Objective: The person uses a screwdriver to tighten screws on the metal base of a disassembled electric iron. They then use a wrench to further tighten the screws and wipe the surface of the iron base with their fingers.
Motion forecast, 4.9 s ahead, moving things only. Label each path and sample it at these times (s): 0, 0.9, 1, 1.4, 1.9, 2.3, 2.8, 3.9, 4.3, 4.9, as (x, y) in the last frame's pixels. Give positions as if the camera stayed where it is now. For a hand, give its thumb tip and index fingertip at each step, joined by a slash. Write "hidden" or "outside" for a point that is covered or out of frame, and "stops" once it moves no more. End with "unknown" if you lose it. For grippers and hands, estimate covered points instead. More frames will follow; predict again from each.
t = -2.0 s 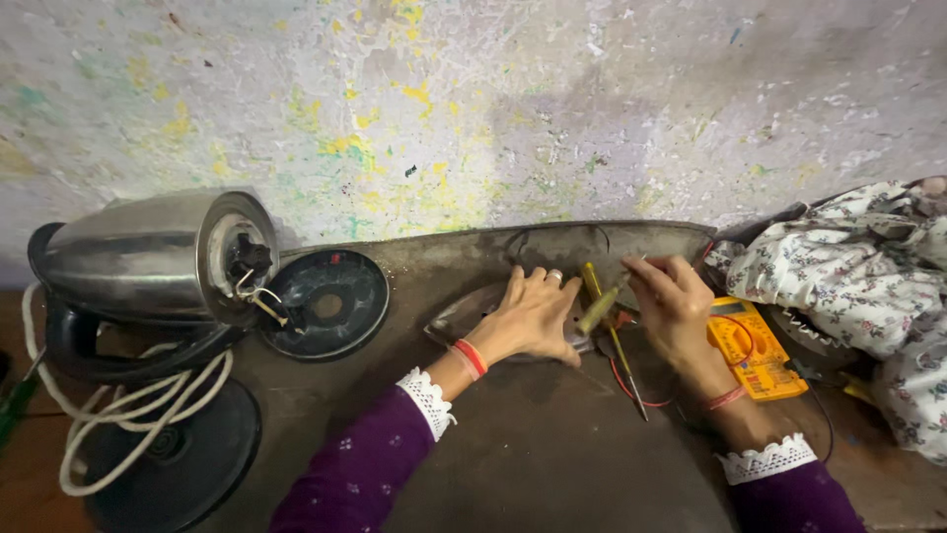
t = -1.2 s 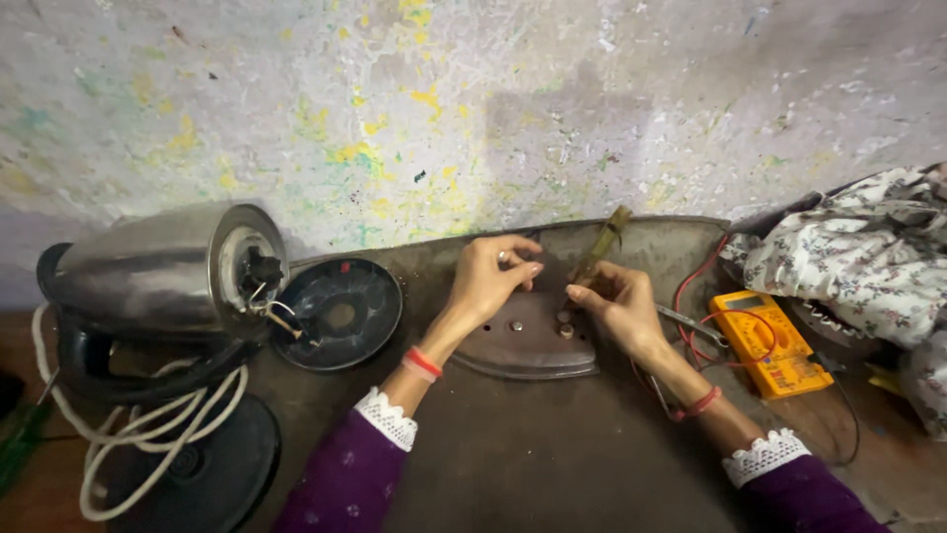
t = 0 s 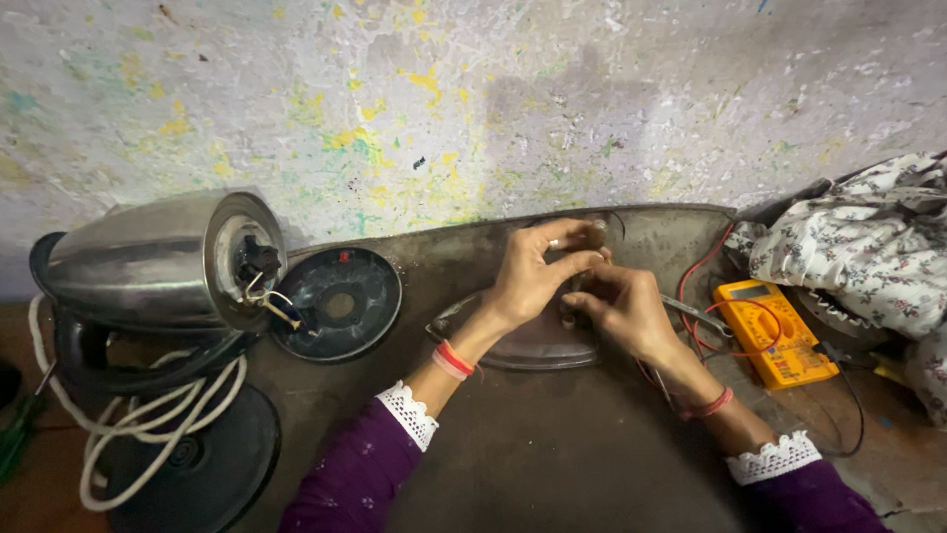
olive-green handled screwdriver: (587, 266) (586, 258) (587, 257) (580, 250) (592, 254) (590, 254) (597, 261) (627, 254) (627, 253) (614, 262)
left hand: (593, 256)/(599, 229) (603, 269)/(587, 245) (605, 270)/(596, 242) (595, 262)/(578, 230) (590, 257)/(600, 225) (598, 275)/(595, 234) (602, 283)/(600, 244) (565, 313)/(570, 295) (563, 315)/(563, 300) (565, 282)/(580, 267)
right hand: (570, 298)/(570, 289) (573, 286)/(586, 278) (577, 282)/(587, 276) (576, 291)/(587, 260) (585, 282)/(587, 264) (581, 279)/(586, 271) (581, 280)/(583, 257) (613, 265)/(616, 257) (613, 265)/(617, 255) (594, 280)/(603, 268)

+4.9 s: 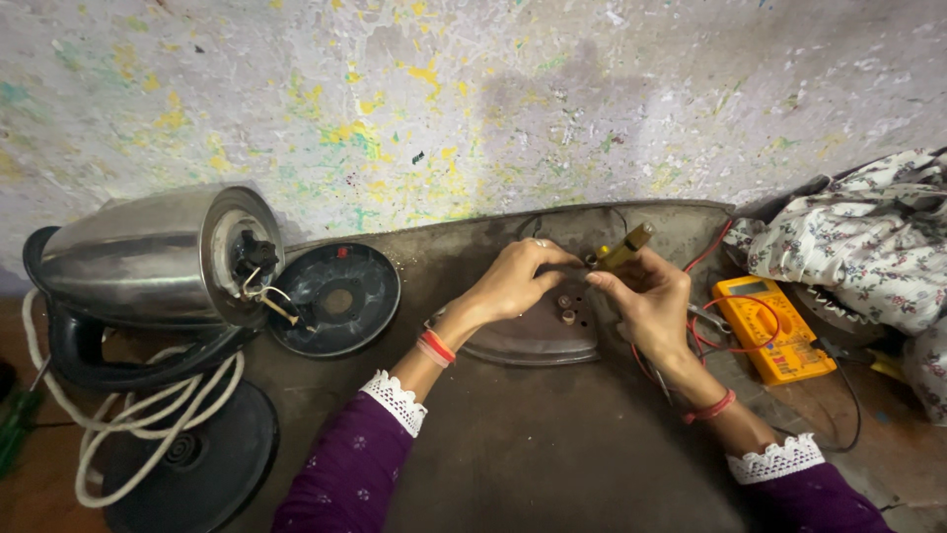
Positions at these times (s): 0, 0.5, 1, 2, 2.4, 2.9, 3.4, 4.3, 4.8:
olive-green handled screwdriver: (614, 258) (613, 255) (617, 252) (607, 256) (576, 250) stops
left hand: (565, 278)/(580, 262) (556, 274)/(577, 264) (557, 273)/(576, 262) (560, 272)/(573, 260) (569, 233)/(583, 204) (583, 245)/(587, 219) (590, 252)/(591, 222) (585, 245)/(591, 204) (594, 251)/(599, 221)
right hand: (594, 276)/(602, 264) (595, 270)/(601, 260) (603, 264)/(604, 259) (598, 269)/(600, 231) (569, 270)/(584, 257) (568, 279)/(586, 262) (571, 278)/(587, 248) (578, 267)/(589, 219) (575, 269)/(590, 221)

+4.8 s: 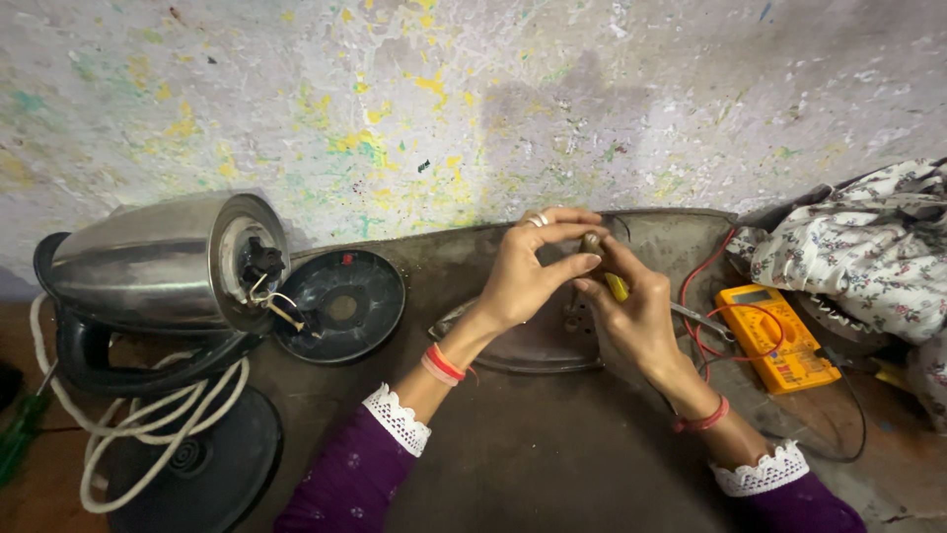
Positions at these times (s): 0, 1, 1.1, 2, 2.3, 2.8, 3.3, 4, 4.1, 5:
olive-green handled screwdriver: (586, 259) (582, 259) (579, 262) (654, 235) (645, 237) (640, 238) (635, 240) (620, 249) (617, 252) (612, 259)
left hand: (598, 262)/(603, 232) (595, 270)/(584, 244) (596, 275)/(572, 251) (567, 312)/(584, 295) (570, 320)/(579, 299) (575, 317)/(579, 302) (575, 316)/(575, 304) (567, 315)/(578, 297) stops
right hand: (579, 280)/(595, 233) (580, 284)/(589, 249) (572, 296)/(587, 262) (654, 236)/(651, 229) (643, 238)/(641, 232) (639, 241)/(636, 234) (631, 245)/(629, 236) (608, 261)/(616, 247) (604, 266)/(614, 253) (598, 271)/(611, 258)

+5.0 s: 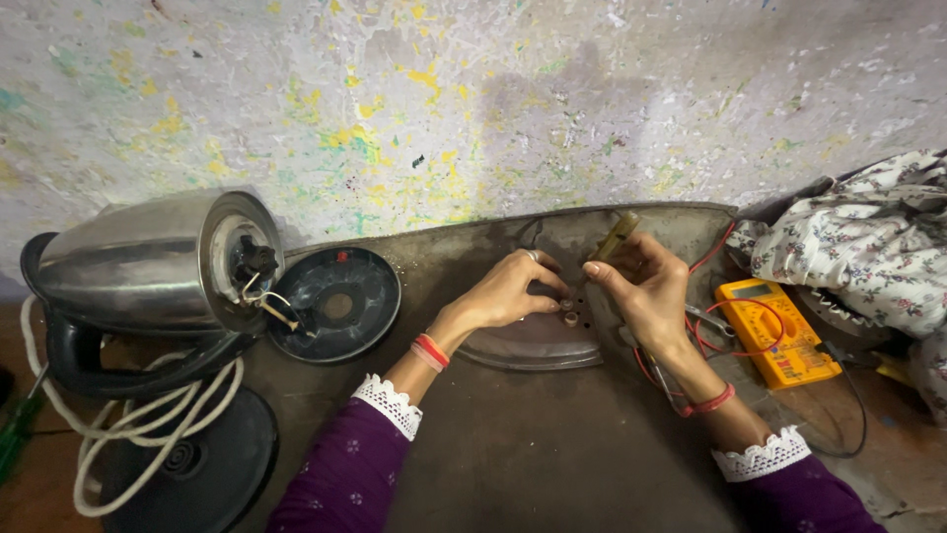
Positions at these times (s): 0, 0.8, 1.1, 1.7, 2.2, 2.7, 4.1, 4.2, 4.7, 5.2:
olive-green handled screwdriver: (605, 253) (595, 260) (598, 258) (600, 259) (603, 258) (604, 263) (622, 262) (624, 264) (622, 276) (622, 287)
right hand: (591, 266)/(604, 252) (589, 271)/(609, 213) (601, 263)/(614, 212) (607, 257)/(624, 212) (602, 262)/(621, 217) (606, 258)/(630, 223) (636, 234)/(652, 227) (635, 235)/(651, 234) (630, 259)/(640, 277) (617, 292)/(615, 284)

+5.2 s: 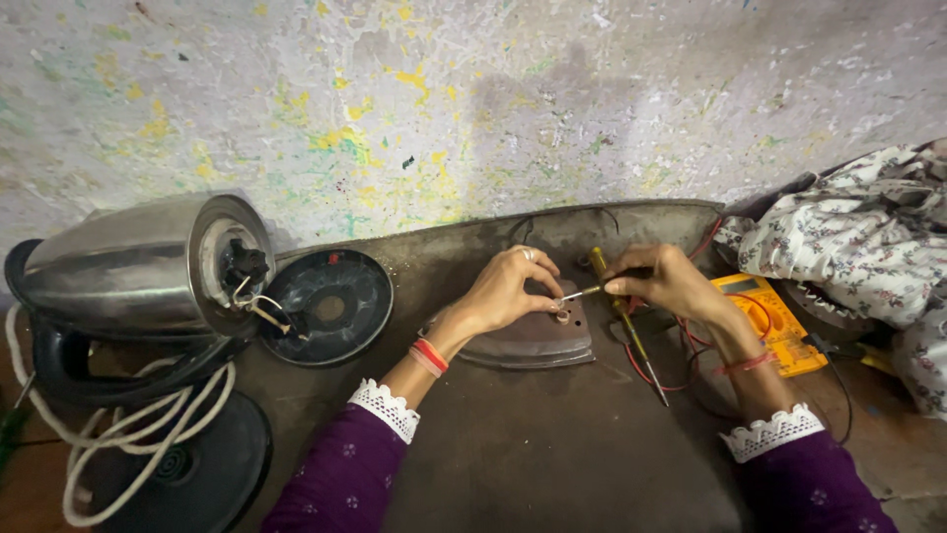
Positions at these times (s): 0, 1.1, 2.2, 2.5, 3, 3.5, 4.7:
olive-green handled screwdriver: (614, 284) (614, 283) (613, 285) (622, 256) (610, 256) (612, 254) (584, 260)
left hand: (556, 310)/(557, 296) (556, 311)/(555, 296) (563, 282)/(566, 275) (569, 298)/(569, 282) (574, 304)/(568, 287) (577, 301)/(572, 285) (575, 299)/(581, 282)
right hand: (609, 289)/(606, 281) (612, 289)/(607, 282) (624, 297)/(619, 277) (627, 257)/(631, 224) (611, 259)/(614, 232) (611, 257)/(615, 228) (586, 262)/(590, 215)

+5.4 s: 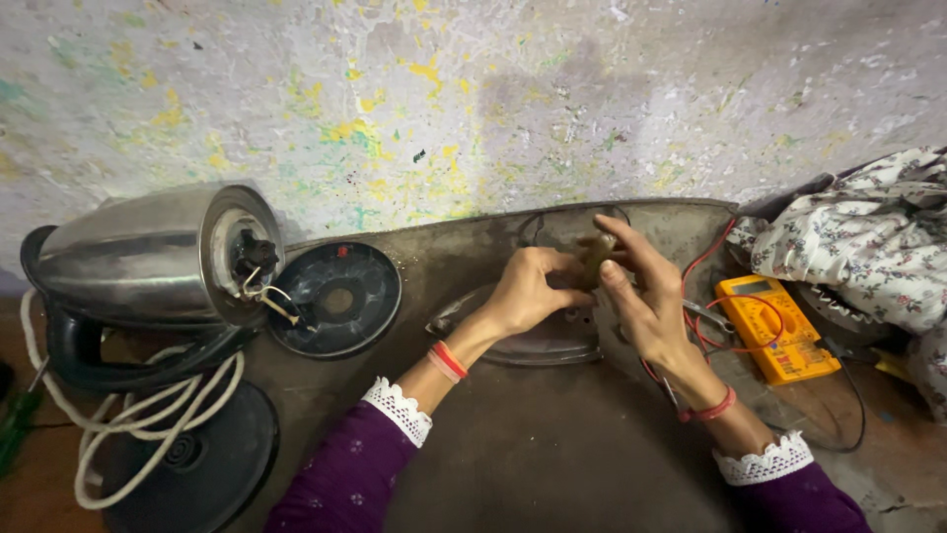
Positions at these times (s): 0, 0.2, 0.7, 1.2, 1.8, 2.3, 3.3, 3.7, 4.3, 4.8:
olive-green handled screwdriver: (595, 259) (596, 261) (601, 260) (606, 260) (605, 258) (627, 245) (644, 242) (637, 246) (611, 309) (619, 330)
left hand: (590, 300)/(592, 279) (595, 297)/(580, 286) (594, 298)/(581, 283) (590, 303)/(581, 282) (595, 300)/(595, 281) (576, 304)/(588, 281) (576, 317)/(573, 307) (583, 311)/(576, 293) (566, 366)/(555, 259) (554, 363)/(562, 256)
right hand: (601, 265)/(602, 221) (583, 276)/(588, 240) (583, 276)/(589, 237) (589, 272)/(599, 229) (604, 266)/(622, 209) (637, 238)/(680, 178) (654, 230)/(683, 183) (648, 232)/(674, 185) (590, 277)/(607, 256) (576, 321)/(581, 297)

